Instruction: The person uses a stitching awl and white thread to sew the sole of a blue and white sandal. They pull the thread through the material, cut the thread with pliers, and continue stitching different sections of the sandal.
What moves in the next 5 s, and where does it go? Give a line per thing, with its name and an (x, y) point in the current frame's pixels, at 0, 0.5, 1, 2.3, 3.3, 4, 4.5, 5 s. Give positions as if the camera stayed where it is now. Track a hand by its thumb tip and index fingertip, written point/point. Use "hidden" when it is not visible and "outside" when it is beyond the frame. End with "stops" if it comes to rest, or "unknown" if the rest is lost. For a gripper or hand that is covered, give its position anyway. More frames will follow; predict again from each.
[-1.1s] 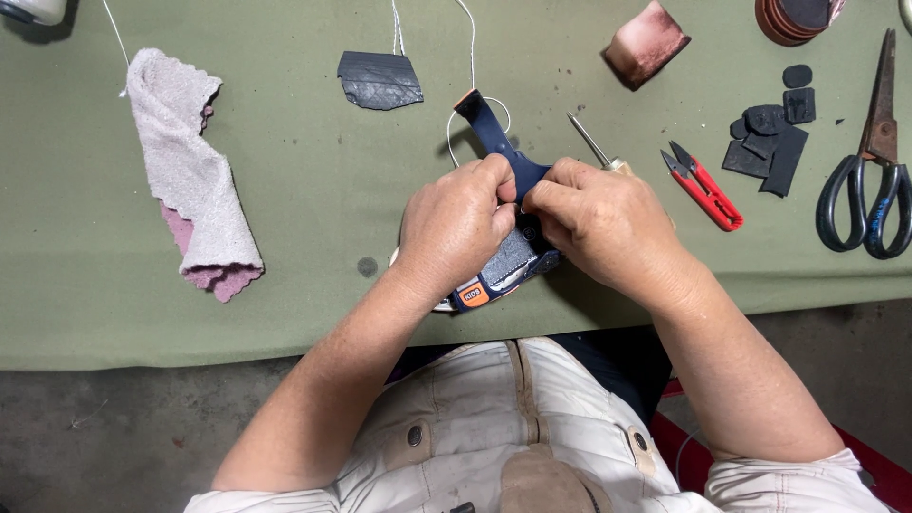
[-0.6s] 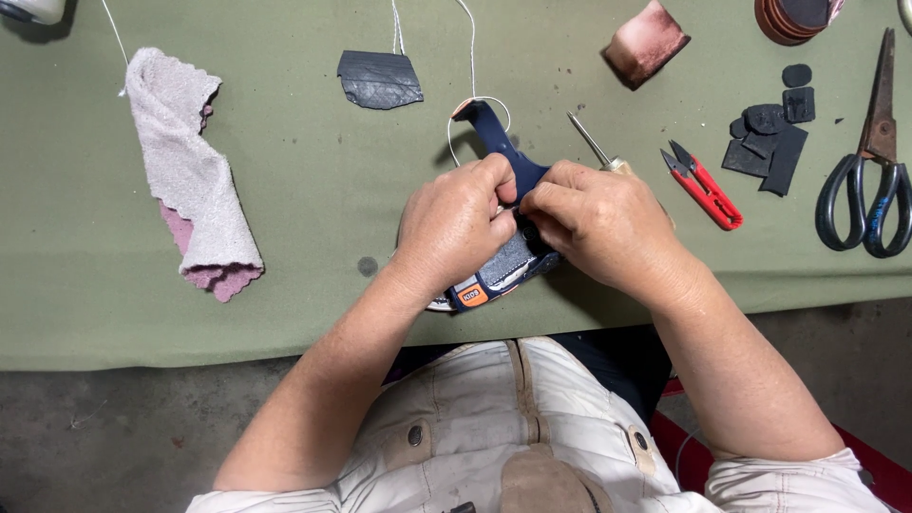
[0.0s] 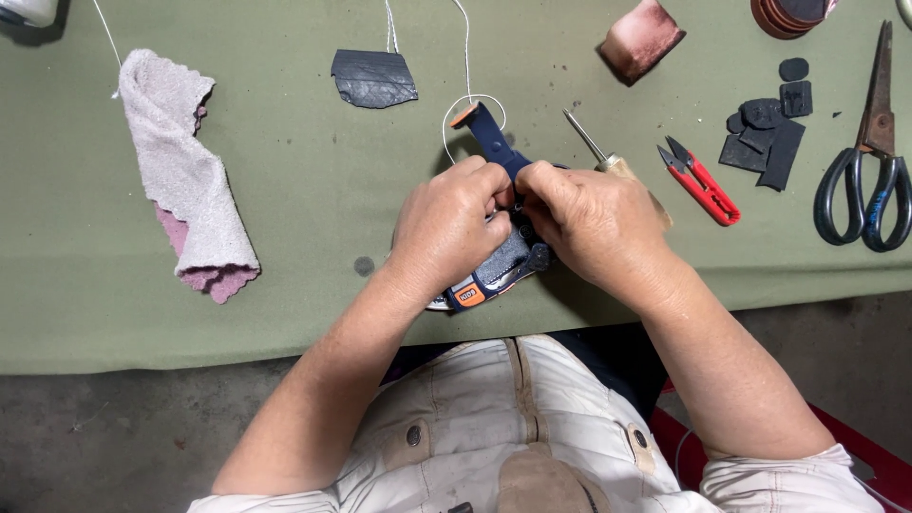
blue and white sandal: (504, 254) (509, 257) (506, 257) (495, 257) (508, 276) (501, 274) (510, 266) (524, 261)
white stitching thread: (445, 137) (451, 135) (450, 135) (445, 180) (515, 168) (506, 160) (480, 160) (480, 160)
left hand: (500, 218)/(500, 207) (505, 215)/(494, 210) (505, 206)/(496, 202) (147, 288)/(115, 259) (538, 227)/(489, 244) (490, 202)/(453, 232) (506, 281)/(484, 212) (504, 230)/(498, 236)
right hand: (535, 211)/(536, 203) (536, 210)/(534, 204) (536, 209)/(533, 195) (551, 217)/(565, 179) (592, 254)/(580, 241) (577, 250)/(573, 243) (587, 262)/(581, 234) (557, 235)/(560, 225)

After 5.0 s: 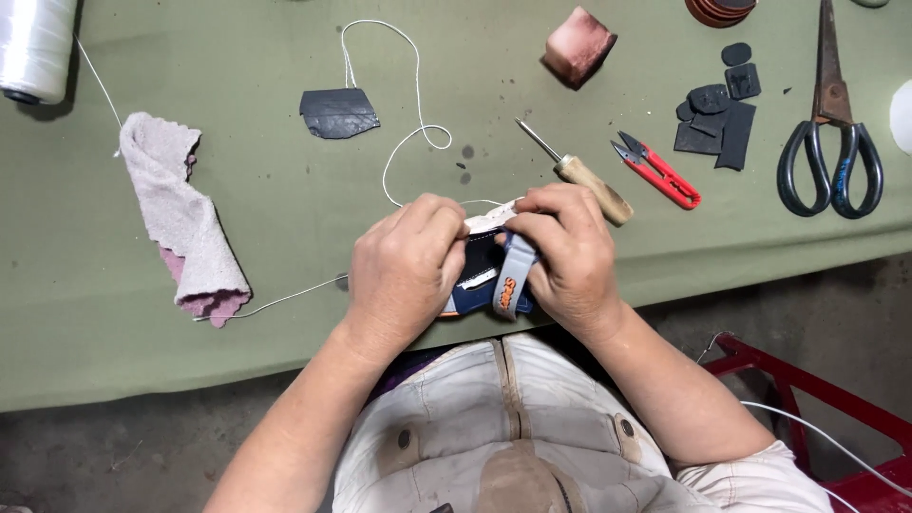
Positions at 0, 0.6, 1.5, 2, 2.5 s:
blue and white sandal: (480, 259) (479, 239) (487, 226) (480, 224) (480, 236)
wooden-handled stitching awl: (574, 171) (574, 171) (574, 170) (587, 240) (571, 263)
left hand: (461, 234)/(455, 239) (469, 212)/(469, 200) (479, 210)/(448, 224) (499, 215)/(449, 213) (430, 183)/(446, 207)
right hand: (504, 232)/(508, 223) (540, 185)/(529, 195) (585, 202)/(591, 165) (637, 259)/(608, 231) (581, 273)/(582, 253)

